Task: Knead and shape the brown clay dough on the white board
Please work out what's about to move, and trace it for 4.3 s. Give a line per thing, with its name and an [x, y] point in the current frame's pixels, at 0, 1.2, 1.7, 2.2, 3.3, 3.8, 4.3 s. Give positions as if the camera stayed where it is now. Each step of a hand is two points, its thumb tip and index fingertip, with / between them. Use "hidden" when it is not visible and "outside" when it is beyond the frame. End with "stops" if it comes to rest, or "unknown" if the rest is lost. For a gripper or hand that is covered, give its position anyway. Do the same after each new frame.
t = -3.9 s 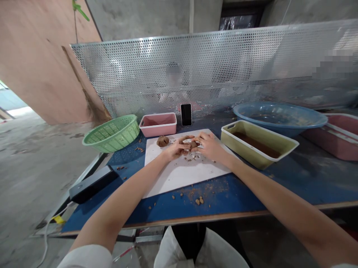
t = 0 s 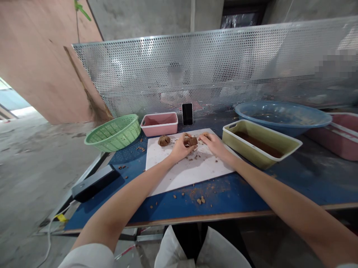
left hand: [199, 147]/[192, 139] [198, 148]/[195, 141] [197, 150]/[193, 144] [197, 150]/[192, 144] [192, 148]/[194, 142] [195, 144]/[197, 137] [185, 143]/[189, 142]
right hand: [200, 136]/[199, 141] [198, 139]/[199, 142] [195, 143]/[196, 146] [195, 142]/[196, 145] [192, 146]/[194, 141] [196, 142]/[192, 140] [190, 142]/[189, 137]

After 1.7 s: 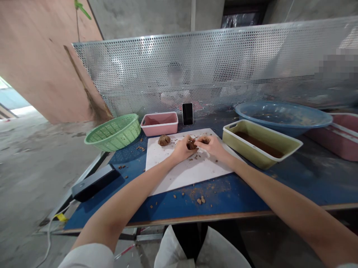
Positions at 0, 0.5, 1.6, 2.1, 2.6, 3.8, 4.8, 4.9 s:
piece of brown clay dough: [192, 144] [192, 144] [191, 144] [192, 142] [188, 141] [182, 150] stops
left hand: [197, 150]/[193, 144] [197, 150]/[192, 144] [192, 148]/[194, 142] [195, 144]/[197, 136] [185, 142]/[189, 142] [183, 155]/[182, 152] [184, 155]/[182, 143] [184, 156]/[182, 143]
right hand: [195, 143]/[196, 146] [195, 142]/[196, 145] [192, 146]/[194, 141] [196, 142]/[192, 140] [190, 142]/[190, 137] [183, 153]/[184, 152] [184, 155]/[183, 156] [183, 157]/[183, 157]

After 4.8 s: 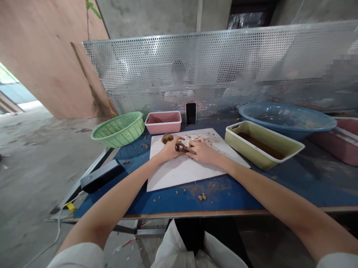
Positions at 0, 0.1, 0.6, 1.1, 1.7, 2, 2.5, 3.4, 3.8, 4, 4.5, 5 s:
right hand: [186, 154]/[185, 154] [186, 155]/[185, 155] [189, 151]/[189, 156] [188, 152]/[192, 158] [187, 152]/[187, 156] [190, 148]/[189, 148] [187, 154]/[187, 151] [187, 153]/[188, 151] [197, 122]/[193, 107] [234, 138]/[221, 122] [204, 184]/[198, 183] [196, 150]/[195, 156]

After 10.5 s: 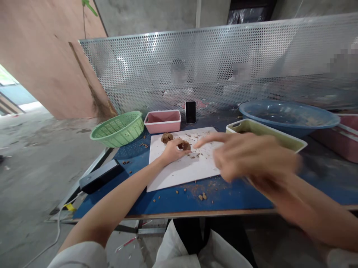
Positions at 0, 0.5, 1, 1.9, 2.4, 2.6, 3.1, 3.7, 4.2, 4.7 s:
right hand: [229, 154]/[220, 166] [189, 142]/[189, 143] [192, 143]/[191, 145] [192, 144]/[192, 146] [192, 145]/[193, 147] [192, 144]/[193, 148] [193, 143]/[193, 147] [190, 148]/[190, 151] stops

